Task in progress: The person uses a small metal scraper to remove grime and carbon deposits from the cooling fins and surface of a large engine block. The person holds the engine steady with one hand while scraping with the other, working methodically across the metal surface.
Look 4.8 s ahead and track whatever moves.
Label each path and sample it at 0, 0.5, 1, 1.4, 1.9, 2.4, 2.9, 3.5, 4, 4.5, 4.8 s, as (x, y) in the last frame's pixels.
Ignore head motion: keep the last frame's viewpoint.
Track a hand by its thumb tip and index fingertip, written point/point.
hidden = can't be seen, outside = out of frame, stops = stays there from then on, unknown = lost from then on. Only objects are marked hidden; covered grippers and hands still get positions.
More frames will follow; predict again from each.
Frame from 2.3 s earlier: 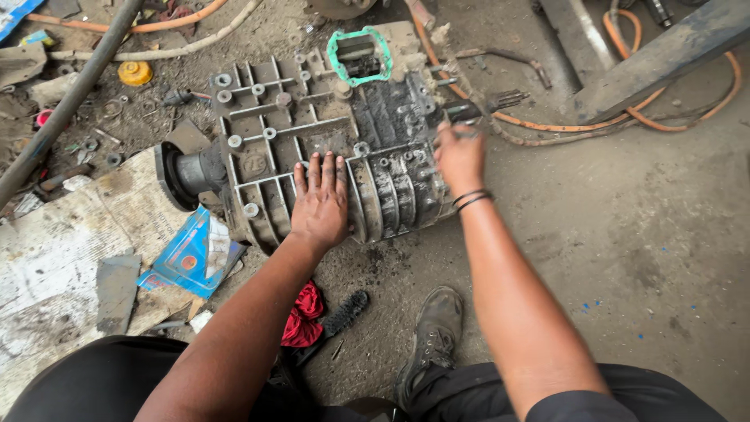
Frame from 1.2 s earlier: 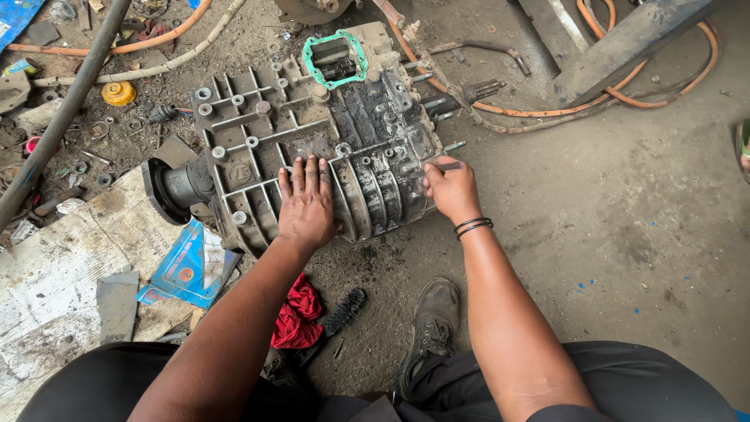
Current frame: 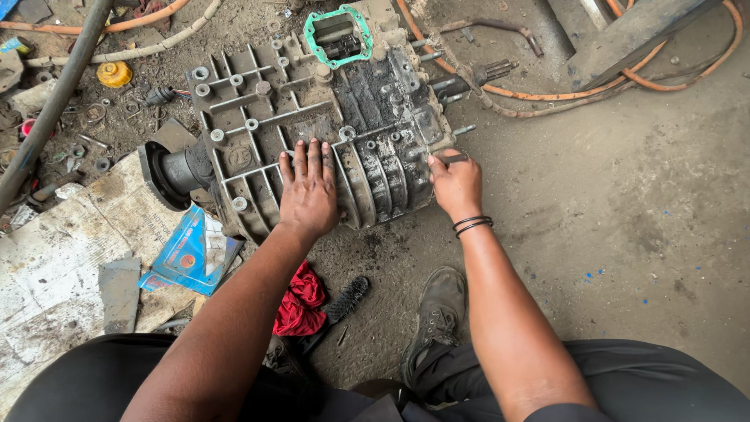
small metal scraper: (450, 158) (445, 169) (440, 169) (440, 167) (440, 174) (438, 186) (416, 211) (409, 207) (410, 202) (407, 198) (402, 191)
left hand: (341, 209)/(323, 144) (342, 208)/(323, 141) (341, 210)/(323, 141) (342, 211)/(323, 142) (342, 209)/(324, 141) (332, 186)/(327, 136) (413, 186)/(410, 198) (410, 192)/(401, 190) (412, 187)/(401, 192) (410, 190)/(397, 195) (371, 161)/(361, 163)
right hand: (432, 159)/(434, 167) (437, 159)/(442, 169) (434, 168)/(440, 181) (434, 165)/(442, 166) (432, 171)/(439, 174) (429, 180)/(436, 185) (411, 202)/(415, 186) (401, 215)/(397, 211) (409, 206)/(405, 210) (408, 200)/(406, 199) (401, 195)/(400, 212)

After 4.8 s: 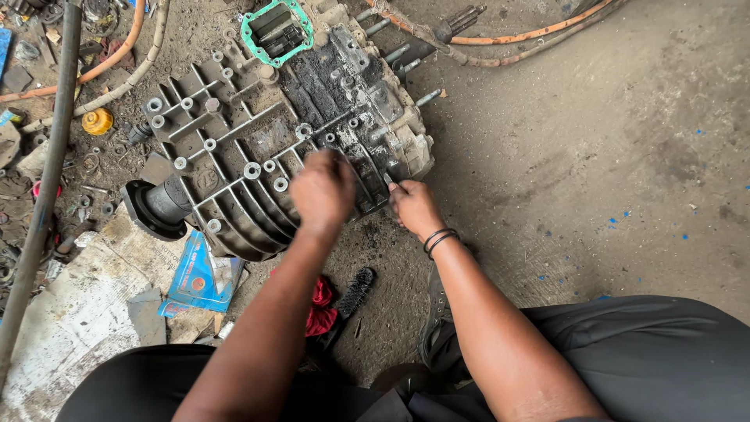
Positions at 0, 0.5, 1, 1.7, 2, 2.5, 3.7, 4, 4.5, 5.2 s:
small metal scraper: (389, 181) (393, 181) (392, 181) (394, 173) (395, 172) (403, 166) (394, 169) (395, 168) (398, 166) (402, 164)
left hand: (342, 159)/(334, 163) (341, 179)/(287, 133) (343, 180)/(288, 132) (349, 192)/(291, 131) stops
right hand: (389, 185)/(392, 202) (391, 182)/(396, 194) (385, 179)/(387, 195) (397, 176)/(400, 186) (392, 170)/(393, 181) (403, 166)/(407, 177) (391, 174)/(394, 185) (389, 168)/(386, 175) (401, 163)/(402, 169) (401, 165)/(404, 172)

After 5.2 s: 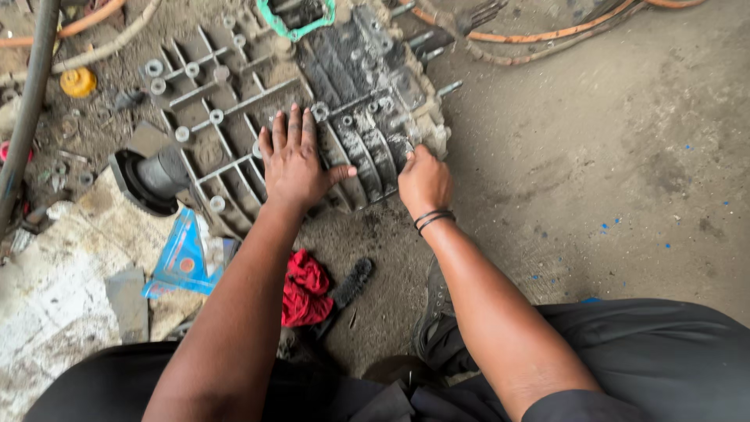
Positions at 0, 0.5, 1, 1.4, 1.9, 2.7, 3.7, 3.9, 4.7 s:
small metal scraper: (410, 150) (412, 144) (414, 137) (408, 145) (401, 155) (397, 190) (414, 164) (407, 165) (409, 205)
right hand: (410, 151)/(412, 159) (415, 154)/(411, 163) (418, 146)/(414, 152) (409, 158)/(412, 162) (398, 154)/(404, 181) (393, 191)/(400, 195) (414, 169)/(412, 170) (411, 170)/(410, 177) (410, 205)/(413, 210)

